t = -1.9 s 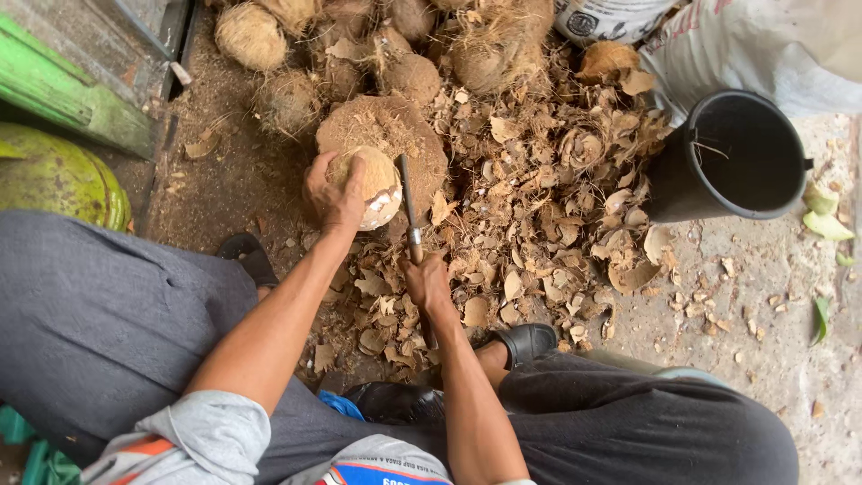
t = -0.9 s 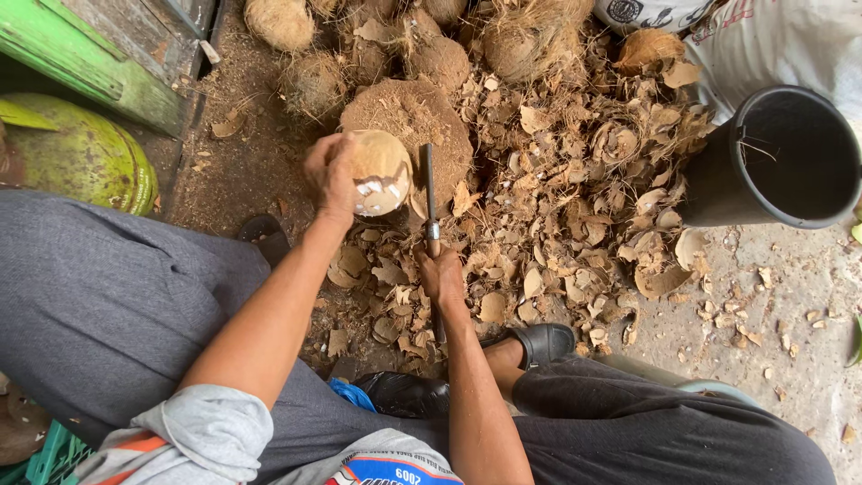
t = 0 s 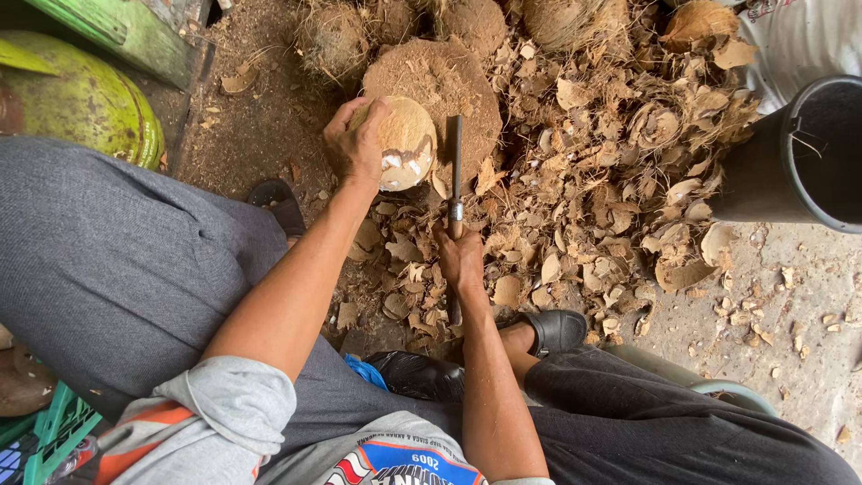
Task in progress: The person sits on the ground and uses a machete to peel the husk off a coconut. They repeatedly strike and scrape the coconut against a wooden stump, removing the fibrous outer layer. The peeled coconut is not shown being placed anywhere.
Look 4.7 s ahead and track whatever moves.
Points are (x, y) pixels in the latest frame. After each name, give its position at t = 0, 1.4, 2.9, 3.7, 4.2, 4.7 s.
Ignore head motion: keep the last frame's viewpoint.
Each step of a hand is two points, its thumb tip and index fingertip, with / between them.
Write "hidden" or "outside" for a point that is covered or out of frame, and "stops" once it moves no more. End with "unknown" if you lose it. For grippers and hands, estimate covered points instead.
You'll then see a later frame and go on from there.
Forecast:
machete with wooden handle: (455, 210) (452, 201) (442, 195) (480, 201) (451, 198) (450, 197)
left hand: (380, 103)/(373, 106) (383, 105)/(379, 112) (375, 115)/(371, 127) (392, 113)/(382, 102) (358, 107)/(359, 108) (402, 97)/(380, 98)
right hand: (439, 230)/(439, 243) (428, 218)/(433, 238) (423, 215)/(431, 241) (446, 209)/(442, 233) (424, 228)/(427, 242) (425, 217)/(429, 238)

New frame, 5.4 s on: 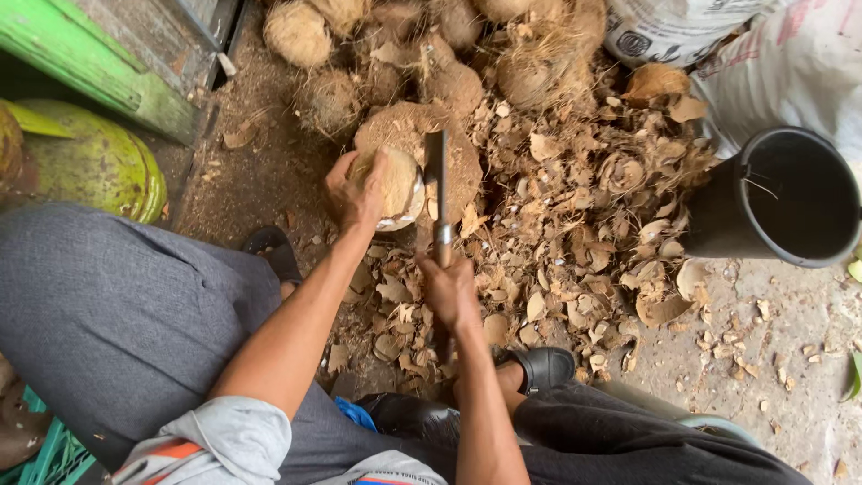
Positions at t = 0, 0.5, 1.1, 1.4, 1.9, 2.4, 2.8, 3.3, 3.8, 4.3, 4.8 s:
partly shelled coconut: (387, 189) (395, 184) (394, 188) (390, 193) (385, 191) (389, 184) (380, 190) (377, 186) (373, 184) (375, 170) (377, 187)
machete with wooden handle: (443, 232) (488, 222) (447, 239) (459, 227) (450, 236) (450, 227) (422, 250) (447, 232) (446, 236) (445, 224) (436, 241)
left hand: (381, 149)/(362, 156) (390, 153)/(363, 152) (383, 153)/(363, 154) (378, 157)/(369, 160) (371, 152)/(364, 163) (367, 154)/(361, 162) (359, 148)/(352, 162) (350, 146)/(353, 172) (355, 138)/(355, 154) (354, 136)/(352, 152) (355, 134)/(366, 142)
right hand: (418, 257)/(426, 276) (447, 241)/(448, 268) (427, 253)/(425, 261) (432, 249)/(431, 265) (426, 257)/(431, 271) (426, 259)/(427, 271) (408, 271)/(412, 279) (424, 249)/(423, 269) (429, 253)/(435, 269) (426, 252)/(426, 268) (416, 243)/(416, 270)

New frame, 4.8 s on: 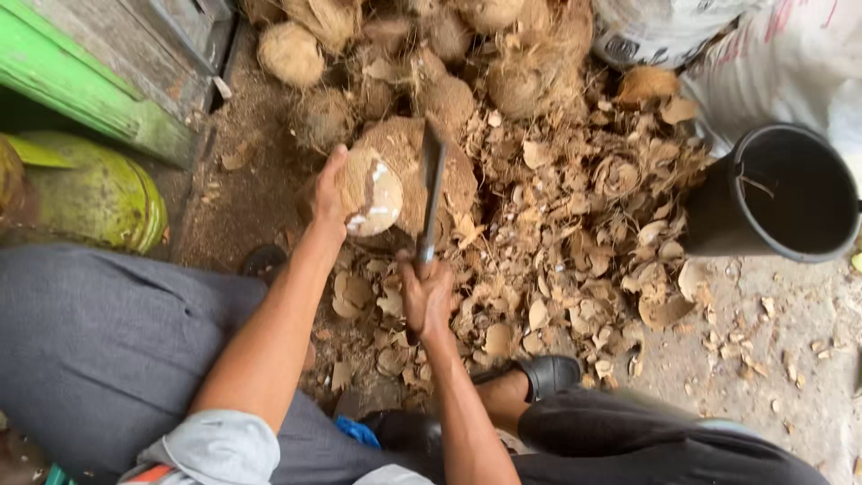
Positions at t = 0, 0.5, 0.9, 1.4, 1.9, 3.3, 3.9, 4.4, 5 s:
partly shelled coconut: (366, 193) (362, 188) (367, 194) (367, 195) (368, 194) (364, 197) (385, 212) stops
machete with wooden handle: (427, 242) (420, 244) (417, 248) (416, 252) (418, 252) (447, 205) (457, 251) (451, 252) (435, 251)
left hand: (342, 142)/(354, 149) (341, 150)/(337, 174) (348, 156)/(340, 170) (343, 153)/(343, 173) (335, 160)/(333, 188) (329, 160)/(335, 188) (379, 173)/(366, 191) (366, 169)/(356, 189) (374, 163)/(366, 184)
right hand: (407, 245)/(408, 272) (402, 255)/(410, 277) (399, 270)/(405, 284) (399, 273)/(404, 287) (400, 273)/(403, 287) (431, 222)/(435, 242) (436, 275)/(439, 293) (425, 274)/(432, 297) (414, 271)/(424, 291)

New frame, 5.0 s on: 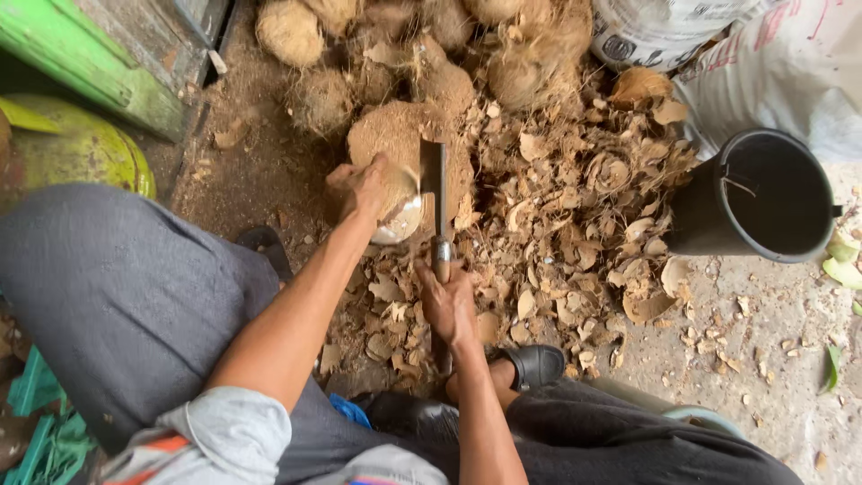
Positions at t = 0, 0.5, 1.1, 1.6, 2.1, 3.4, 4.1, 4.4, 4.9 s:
machete with wooden handle: (442, 247) (462, 242) (435, 253) (439, 255) (440, 250) (462, 237) (435, 247) (454, 244) (440, 252)
left hand: (384, 157)/(375, 178) (380, 162)/(370, 184) (373, 166)/(366, 188) (374, 171)/(365, 185) (376, 146)/(368, 170) (385, 159)/(379, 181) (369, 161)/(367, 173) (365, 161)/(362, 174) (361, 158)/(367, 182)

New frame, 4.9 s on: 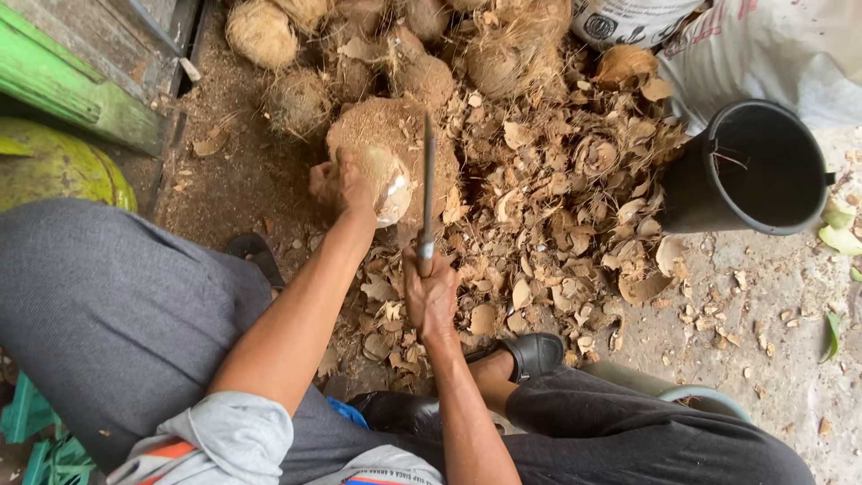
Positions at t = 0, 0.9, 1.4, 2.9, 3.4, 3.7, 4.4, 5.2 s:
partly shelled coconut: (374, 186) (376, 188) (375, 184) (357, 193) (369, 191) (366, 191) stops
machete with wooden handle: (426, 241) (424, 243) (417, 235) (421, 229) (463, 227) (427, 228) (421, 230) (412, 232)
left hand: (338, 149)/(346, 174) (336, 148)/(344, 170) (346, 154)/(346, 168) (347, 150)/(344, 169) (356, 145)/(348, 164) (353, 150)/(344, 173) stops

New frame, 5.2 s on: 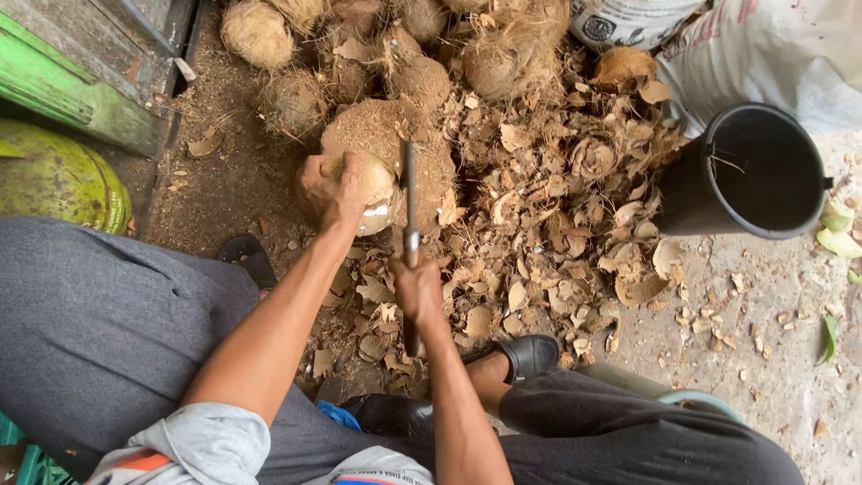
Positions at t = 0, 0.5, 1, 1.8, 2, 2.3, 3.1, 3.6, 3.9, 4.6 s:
left hand: (351, 157)/(336, 167) (340, 160)/(336, 173) (322, 154)/(325, 155) (327, 158)/(333, 176) (328, 153)/(331, 176) (319, 149)/(331, 172) (361, 161)/(338, 153) (368, 161)/(343, 149) (363, 158)/(338, 152) (346, 147)/(344, 166)

